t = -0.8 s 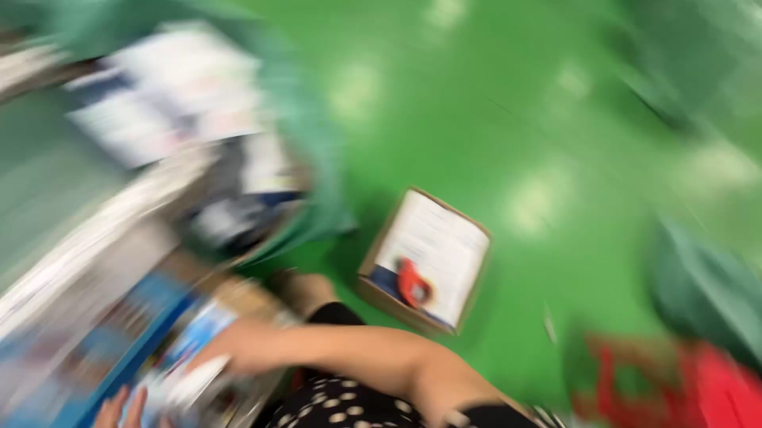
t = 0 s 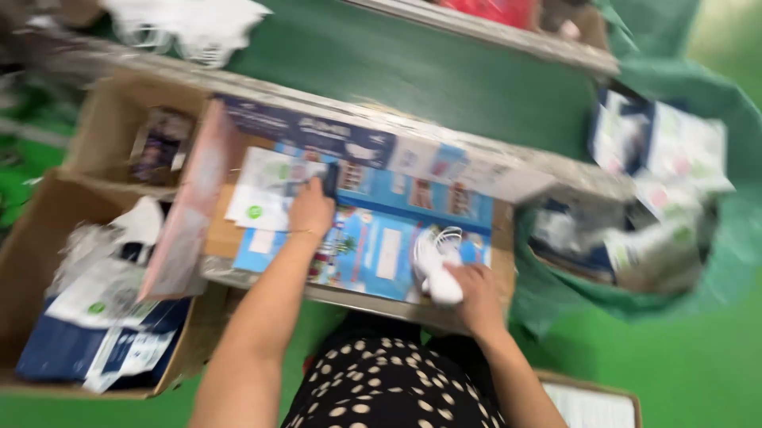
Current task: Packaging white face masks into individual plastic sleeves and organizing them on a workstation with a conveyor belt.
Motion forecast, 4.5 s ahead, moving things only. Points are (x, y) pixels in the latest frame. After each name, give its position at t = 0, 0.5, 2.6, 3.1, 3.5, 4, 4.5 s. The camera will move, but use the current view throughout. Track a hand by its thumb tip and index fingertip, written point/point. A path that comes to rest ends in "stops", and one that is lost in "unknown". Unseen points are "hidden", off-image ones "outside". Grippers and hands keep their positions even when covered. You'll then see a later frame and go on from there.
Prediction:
stack of white face masks: (437, 266) (445, 241) hidden hidden hidden hidden hidden
white and navy plastic mask sleeve: (283, 190) (377, 207) hidden hidden (454, 275) (689, 118) (689, 118)
stack of white face masks: (218, 26) (218, 26) (218, 26) (218, 26) (218, 26) (218, 26) outside
white and navy plastic mask sleeve: hidden (289, 193) hidden hidden hidden (282, 159) (286, 159)
left hand: (329, 199)/(321, 191) (404, 251)/(397, 243) unknown
right hand: (466, 292)/(455, 267) (437, 253)/(438, 233) unknown

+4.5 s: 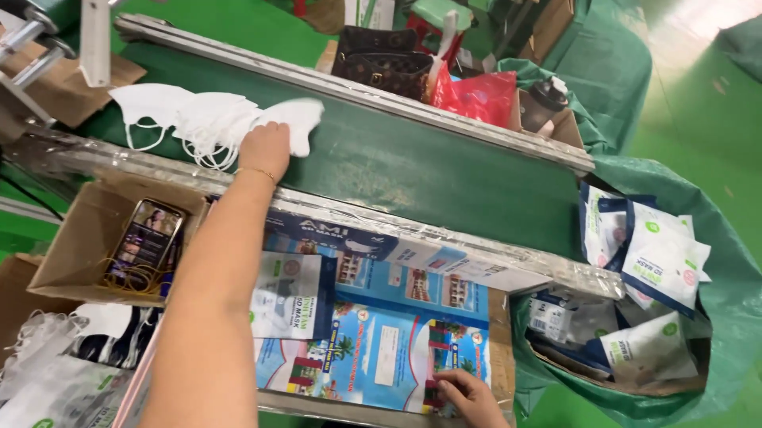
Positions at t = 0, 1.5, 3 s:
stack of white face masks: (286, 124) (417, 357) hidden
white and navy plastic mask sleeve: (286, 295) (266, 306) (383, 392)
left hand: (285, 145)/(282, 137) (310, 299)/(302, 297) (397, 375)/(396, 365)
right hand: (443, 385)/(438, 377) (442, 381)/(426, 353) (412, 399)/(412, 359)

